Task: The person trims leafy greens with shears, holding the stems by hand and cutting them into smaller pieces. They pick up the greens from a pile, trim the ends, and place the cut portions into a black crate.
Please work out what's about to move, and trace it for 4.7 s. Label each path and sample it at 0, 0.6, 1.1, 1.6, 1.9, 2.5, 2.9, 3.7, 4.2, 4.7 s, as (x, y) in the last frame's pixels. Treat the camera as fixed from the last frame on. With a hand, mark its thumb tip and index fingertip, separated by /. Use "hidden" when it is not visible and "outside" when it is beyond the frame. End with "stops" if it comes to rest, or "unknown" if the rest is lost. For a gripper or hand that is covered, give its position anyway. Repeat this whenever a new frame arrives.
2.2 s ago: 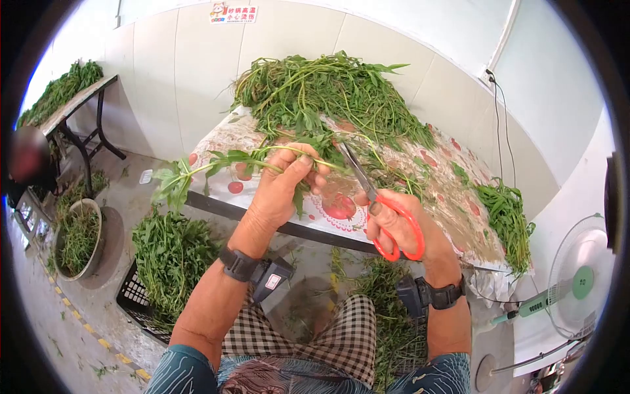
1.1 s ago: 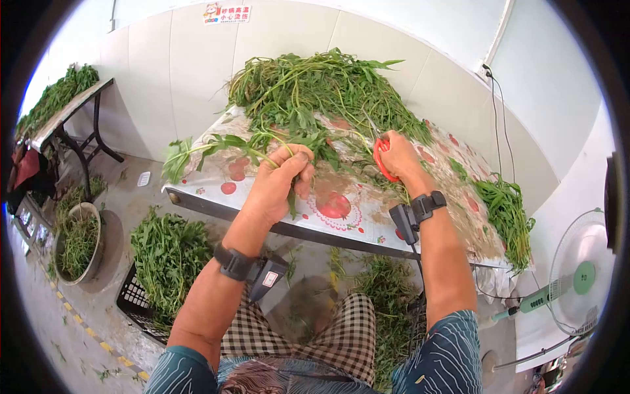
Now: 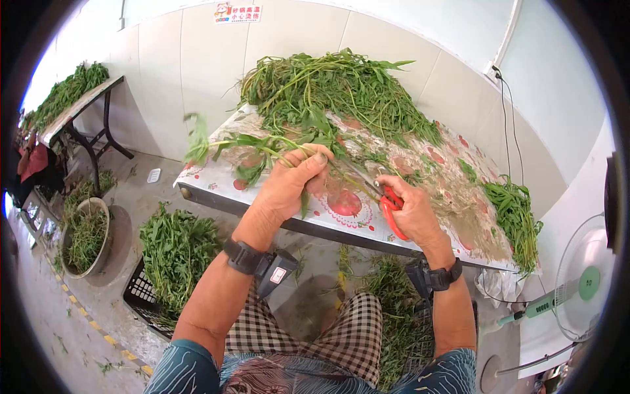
red-handled shears: (384, 200) (406, 226) (384, 235) (399, 261) (389, 245) (462, 203) (439, 183) (376, 199) (428, 214) (472, 326)
small bunch of leafy shoots: (261, 150) (260, 153) (269, 161) (267, 163) (268, 163) (269, 165) (278, 153) (297, 154) (287, 162) (295, 169)
handful of bare stem scraps: hidden (414, 194) (414, 194) (414, 194) (414, 194) (414, 194) (407, 189) (376, 201) (417, 209) (463, 316)
left hand: (321, 154)/(332, 155) (314, 149)/(322, 147) (321, 170)/(328, 175) (317, 163)/(328, 165) (321, 171)/(331, 175) (321, 156)/(326, 161) (326, 157)/(332, 164) (352, 183)/(359, 184) (342, 176)/(353, 177) (346, 177)/(356, 181)
right hand: (384, 201)/(380, 181) (428, 229)/(388, 224) (391, 233)/(369, 241) (418, 266)/(379, 259) (402, 240)/(368, 246) (446, 205)/(449, 193) (425, 188)/(427, 173) (368, 207)/(377, 168) (429, 214)/(432, 201) (473, 322)/(476, 317)

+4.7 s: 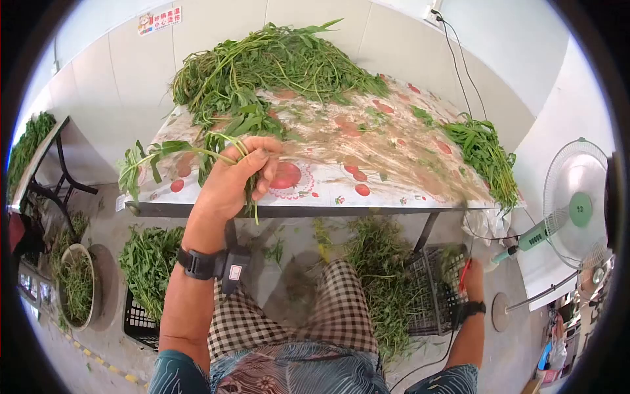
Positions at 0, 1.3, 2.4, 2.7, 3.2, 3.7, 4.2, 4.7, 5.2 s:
red-handled shears: (465, 271) (228, 73) (263, 88) (356, 130) (435, 144) (416, 144) (425, 148) (381, 161) (377, 170)
small bunch of leafy shoots: (212, 156) (162, 204) (178, 199) (170, 196) (160, 163) (178, 163) (220, 149) (230, 140) (236, 143)
long branching leafy stalk: hidden hidden (227, 60) (250, 72) (331, 115) (338, 115) (335, 113) (293, 133) (290, 133)
left hand: (265, 149)/(278, 150) (207, 160)/(216, 155) (218, 157)/(225, 150) (216, 152)/(226, 153) (200, 133)/(218, 140) (239, 139)/(250, 147) (291, 141)/(299, 152) (310, 154)/(319, 150) (305, 147)/(311, 135)
right hand: (464, 267)/(467, 262) (223, 78)/(224, 63) (265, 87)/(261, 80) (352, 135)/(351, 121) (423, 145)/(432, 136) (420, 145)/(423, 133) (422, 142)/(426, 132) (369, 169)/(376, 146) (361, 174)/(368, 151)

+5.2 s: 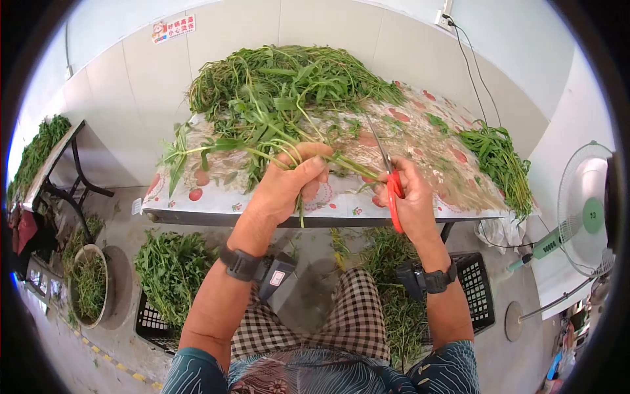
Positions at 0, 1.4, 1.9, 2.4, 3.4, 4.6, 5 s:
red-handled shears: (393, 182) (390, 237) (420, 155) (330, 118) (377, 143) (348, 203) (373, 208)
small bunch of leafy shoots: (254, 156) (254, 172) (232, 172) (226, 172) (217, 164) (223, 161) (218, 159)
long branching leafy stalk: (307, 146) (315, 152) (301, 143) (301, 143) (283, 166) (283, 167) (295, 160)
left hand: (322, 160)/(328, 148) (308, 163)/(322, 168) (278, 142)/(290, 146) (269, 144)/(278, 141) (251, 139)/(257, 135) (256, 143)/(261, 140) (250, 143)/(253, 140)
right hand: (378, 186)/(385, 163) (404, 230)/(371, 231) (406, 156)/(402, 152) (326, 123)/(337, 116) (393, 133)/(338, 131) (343, 201)/(327, 207) (372, 202)/(374, 182)

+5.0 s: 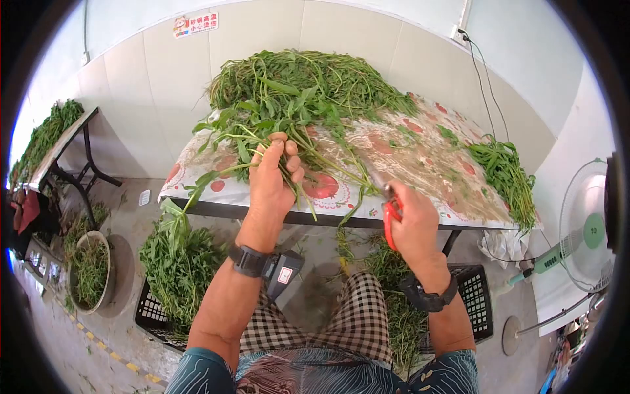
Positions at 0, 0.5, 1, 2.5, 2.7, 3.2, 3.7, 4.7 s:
red-handled shears: (390, 210) (365, 167) (380, 164) (412, 205) (416, 204) (483, 146) (473, 168) (417, 223)
small bunch of leafy shoots: (246, 153) (245, 151) (268, 151) (220, 168) (220, 164) (220, 158) (223, 158) (220, 165)
long branching leafy stalk: (320, 161) (320, 161) (332, 153) (323, 159) (319, 158) (410, 18) (375, 63) (294, 155)
left hand: (279, 140)/(282, 137) (286, 139)/(292, 145) (324, 149)/(331, 148) (249, 144)/(257, 148) (252, 145)/(259, 150) (262, 146)/(267, 153) (266, 147)/(272, 151) (291, 154)/(293, 157)
right hand: (389, 204)/(393, 185) (361, 165)/(366, 145) (369, 170)/(376, 144) (413, 207)/(416, 187) (414, 210)/(413, 189) (470, 140)/(473, 127) (457, 168)/(461, 149) (406, 216)/(413, 192)

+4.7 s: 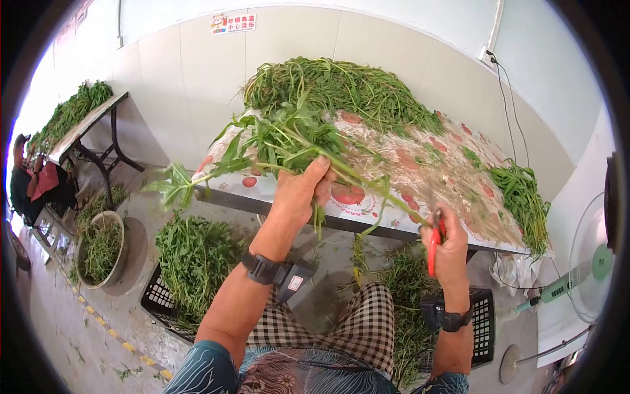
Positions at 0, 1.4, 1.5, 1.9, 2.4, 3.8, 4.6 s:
red-handled shears: (435, 236) (459, 284) (456, 288) (442, 290) (411, 295) (413, 275) (405, 275)
small bunch of leafy shoots: (258, 161) (267, 161) (270, 161) (263, 182) (266, 190) (246, 176) (275, 196)
long branching leafy stalk: (330, 160) (343, 191) (342, 192) (332, 198) (300, 211) (381, 156) (349, 150)
left hand: (327, 159)/(328, 162) (329, 170)/(328, 177) (329, 173)/(330, 178) (320, 190)/(330, 187) (300, 196)/(308, 204) (300, 173)/(308, 173) (335, 201)/(336, 200)
right hand: (426, 228)/(435, 206) (447, 281)/(455, 266) (448, 282)/(453, 270) (430, 289)/(439, 270) (399, 303)/(406, 281) (405, 271)/(401, 262) (392, 273)/(392, 261)

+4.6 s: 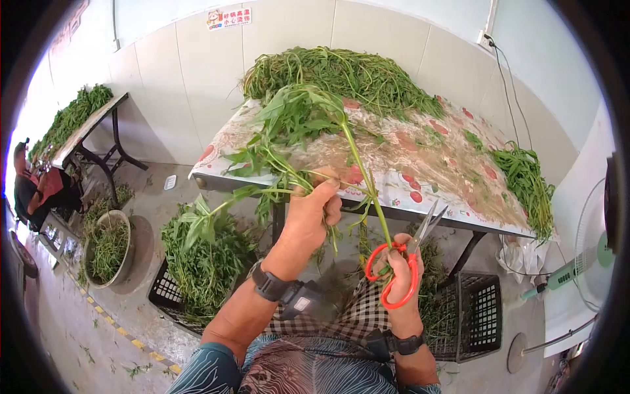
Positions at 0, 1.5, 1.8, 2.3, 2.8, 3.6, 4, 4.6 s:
red-handled shears: (408, 254) (391, 263) (393, 264) (379, 286) (400, 282) (364, 291) (359, 281) (355, 279)
small bunch of leafy shoots: (274, 177) (260, 215) (256, 198) (245, 196) (261, 196) (279, 206) (281, 211) (271, 202)
long branching leafy stalk: (346, 130) (298, 179) (302, 191) (293, 191) (302, 198) (313, 206) (313, 207) (301, 206)
left hand: (334, 180)/(334, 179) (299, 217)/(306, 227) (298, 199)/(306, 194) (289, 202)/(292, 201) (310, 205)/(313, 204) (320, 214)/(321, 210) (324, 220)/(325, 216) (311, 209)/(314, 206)
right hand: (394, 252)/(395, 240) (376, 266)/(379, 250) (382, 267)/(386, 250) (370, 280)/(373, 264) (390, 274)/(393, 257) (363, 296)/(349, 287) (355, 282)/(344, 277) (348, 284)/(343, 276)

